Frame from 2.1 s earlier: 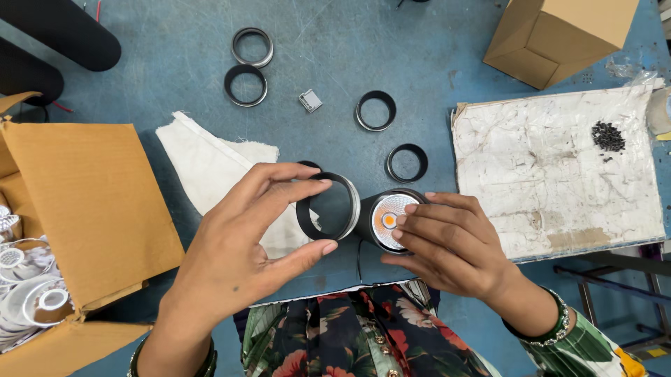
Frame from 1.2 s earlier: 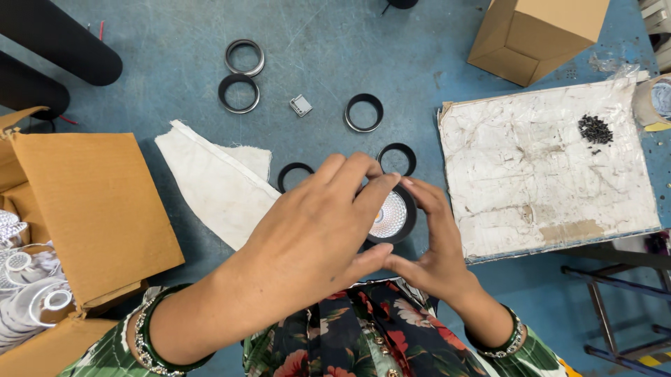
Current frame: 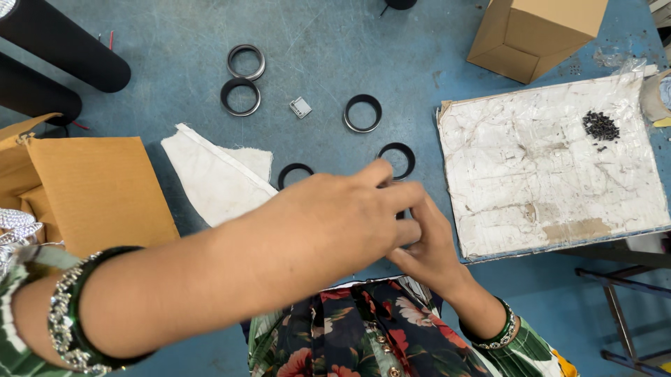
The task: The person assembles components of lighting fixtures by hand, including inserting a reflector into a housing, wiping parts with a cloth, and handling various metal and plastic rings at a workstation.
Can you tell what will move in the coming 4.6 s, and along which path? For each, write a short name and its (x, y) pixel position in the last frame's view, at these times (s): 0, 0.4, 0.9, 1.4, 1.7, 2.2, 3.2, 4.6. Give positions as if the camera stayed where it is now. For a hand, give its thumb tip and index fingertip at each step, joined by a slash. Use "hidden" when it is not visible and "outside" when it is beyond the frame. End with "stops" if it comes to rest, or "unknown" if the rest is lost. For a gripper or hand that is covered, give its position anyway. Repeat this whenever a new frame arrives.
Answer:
black lamp housing with reflector: hidden hidden hidden hidden (383, 230) (383, 233) (384, 239) (363, 213)
black threaded ring: hidden hidden hidden hidden (387, 225) hidden hidden (375, 210)
left hand: (358, 248)/(389, 239) (387, 246)/(364, 196) (366, 244)/(392, 226) (369, 225)/(378, 194) (363, 233)/(385, 228) (360, 236)/(385, 199) (357, 248)/(374, 234) (363, 187)/(349, 182)
right hand: (375, 240)/(390, 194) (375, 235)/(392, 187) (371, 240)/(390, 188) (378, 233)/(391, 191) (367, 246)/(389, 186) (378, 234)/(390, 195) (372, 244)/(392, 192) (372, 246)/(390, 222)

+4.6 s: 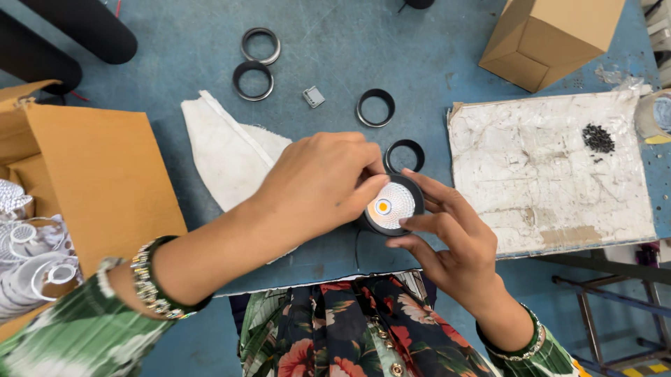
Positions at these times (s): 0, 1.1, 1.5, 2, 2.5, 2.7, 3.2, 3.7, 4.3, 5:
black lamp housing with reflector: (386, 206) (382, 211) (382, 211) (379, 210) (378, 210) (380, 210) (380, 210) (377, 214) stops
black threaded ring: (393, 205) (387, 210) (387, 208) (383, 209) (382, 208) (383, 209) (384, 208) (381, 213) stops
left hand: (383, 181)/(368, 176) (374, 195)/(367, 184) (375, 191)/(364, 182) (369, 191)/(362, 184) (377, 182)/(357, 185) (380, 185)/(356, 186) (373, 188)/(360, 184) (368, 191)/(358, 189) (373, 211)/(361, 185) (376, 197)/(362, 181)
right hand: (387, 241)/(407, 218) (395, 244)/(416, 215) (394, 244)/(414, 217) (392, 239)/(409, 227) (393, 237)/(400, 234) (393, 240)/(408, 215) (396, 242)/(409, 212) (396, 244)/(408, 225) (390, 249)/(407, 215) (388, 246)/(403, 205)

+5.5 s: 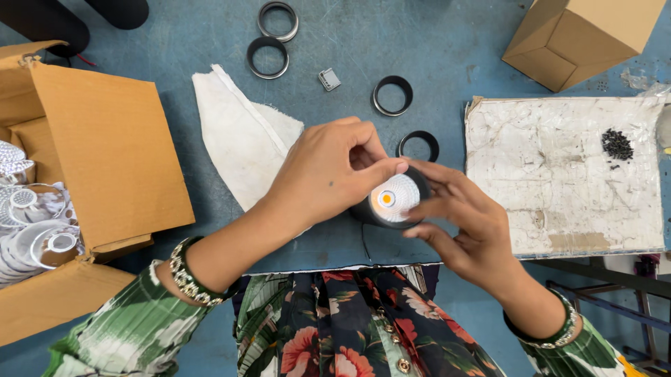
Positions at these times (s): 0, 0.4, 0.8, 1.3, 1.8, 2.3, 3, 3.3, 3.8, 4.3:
black lamp housing with reflector: (388, 200) (391, 203) (390, 203) (390, 203) (391, 206) (393, 208) (389, 214) (392, 215) (384, 220) (381, 220)
black threaded ring: (398, 198) (399, 202) (396, 202) (395, 200) (397, 204) (400, 206) (397, 215) (399, 212) (389, 225) (383, 220)
left hand: (400, 168)/(376, 166) (395, 173)/(377, 173) (394, 174)/(376, 171) (388, 179)/(379, 172) (388, 179)/(377, 173) (386, 185)/(378, 178) (381, 196)/(368, 191) (388, 193)/(371, 193) (388, 195)/(369, 193) (375, 200)/(362, 198)
right hand: (407, 229)/(412, 215) (412, 228)/(412, 227) (409, 232)/(416, 221) (407, 234)/(413, 226) (412, 229)/(414, 224) (410, 241)/(416, 225) (406, 242)/(417, 223) (402, 251)/(414, 234) (396, 255)/(411, 214) (399, 256)/(413, 231)

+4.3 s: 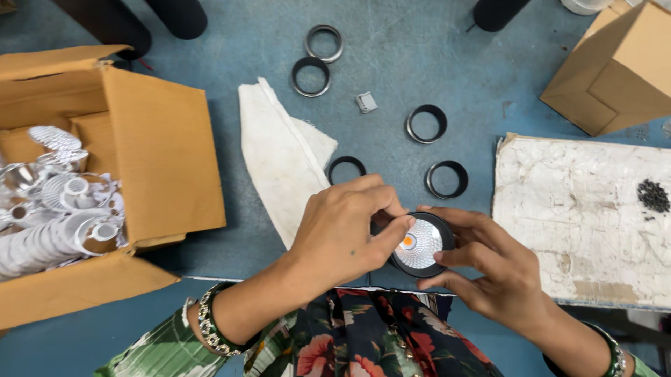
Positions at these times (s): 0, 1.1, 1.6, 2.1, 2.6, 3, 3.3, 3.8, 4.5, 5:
black lamp housing with reflector: (415, 243) (338, 129) outside outside stops
black threaded ring: (423, 244) (315, 75) outside outside stops
black lamp housing with bare LED: (497, 14) (497, 14) (497, 14) (497, 14) outside (443, 206) (436, 212) (444, 218) (452, 222) (462, 219)
black threaded ring: hidden outside outside outside outside (452, 203) (452, 213) (452, 216) (456, 221) (468, 218)
white cloth: (285, 158) (285, 158) (285, 158) (285, 158) (303, 159) (294, 146) (395, 109) stops
left hand: (408, 223)/(395, 219) (370, 178)/(345, 127) (235, 21)/outside (361, 188)/(340, 139) (329, 217)/(312, 193) (329, 218)/(321, 190) (395, 192)/(394, 166) (448, 191)/(454, 175) (436, 203)/(460, 180) (447, 214)/(465, 181)
right hand: (425, 280)/(442, 258) (481, 258)/(486, 244) (434, 256)/(433, 250) (494, 96)/(559, 49) outside (428, 243)/(455, 162) (442, 270)/(474, 219) (431, 255)/(454, 237) (428, 261)/(460, 237) (430, 254)/(462, 237)

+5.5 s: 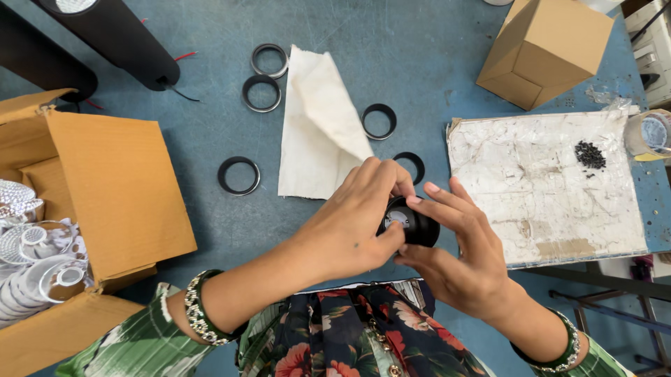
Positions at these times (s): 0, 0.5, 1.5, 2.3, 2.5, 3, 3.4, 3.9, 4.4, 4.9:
black lamp housing with bare LED: (409, 225) (417, 219) (453, 223) (435, 219) (438, 212) (437, 214) (438, 217) stops
black threaded ring: (413, 223) (417, 219) (404, 238) (388, 236) (386, 234) (385, 238) (388, 244) stops
left hand: (395, 227)/(403, 193) (398, 263)/(392, 245) (391, 260)/(400, 254) (401, 258)/(400, 250) (388, 250)/(391, 244) (390, 264)/(388, 248) (395, 263)/(389, 247) (392, 273)/(393, 254) (401, 266)/(400, 250) (396, 248)/(398, 243)
right hand: (395, 261)/(412, 247) (388, 263)/(407, 189) (440, 256)/(416, 207) (424, 245)/(397, 209) (428, 234)/(397, 207) (427, 242)/(396, 211) (429, 244)/(399, 214) (433, 248)/(403, 216) (429, 250)/(399, 216) (434, 248)/(402, 216)

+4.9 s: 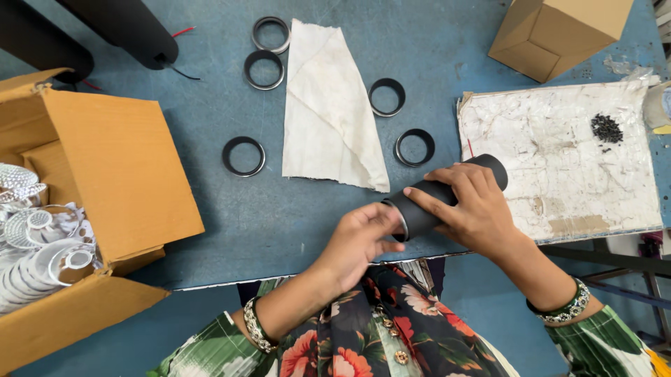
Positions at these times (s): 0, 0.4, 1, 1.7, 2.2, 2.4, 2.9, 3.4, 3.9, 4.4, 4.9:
black lamp housing with bare LED: (447, 196) (445, 193) (487, 186) (500, 183) (445, 188) (442, 204) (408, 221) (402, 219) (398, 216) (388, 215) (379, 222)
black threaded ring: (394, 220) (393, 219) (407, 126) stops
white cloth: (330, 109) (330, 109) (330, 109) (330, 109) (338, 100) (339, 102) (266, 213) (346, 241) (363, 234) (370, 248) (314, 186)
left hand: (401, 224)/(403, 219) (402, 235)/(403, 226) (395, 144)/(403, 132) (320, 117)/(299, 77) (310, 114)/(280, 97) (297, 115)/(285, 114) (261, 177)/(260, 175) (399, 301)/(384, 235) (410, 279)/(378, 227) (389, 266)/(376, 229) (334, 227)/(348, 218)
right hand: (440, 224)/(408, 192) (438, 220)/(406, 189) (473, 199)/(434, 181) (485, 210)/(451, 168) (418, 215)/(463, 148) (413, 229)/(453, 168) (389, 236)/(411, 187) (383, 236)/(392, 191) (387, 230)/(392, 189) (369, 228)/(381, 186) (380, 249)/(369, 189)

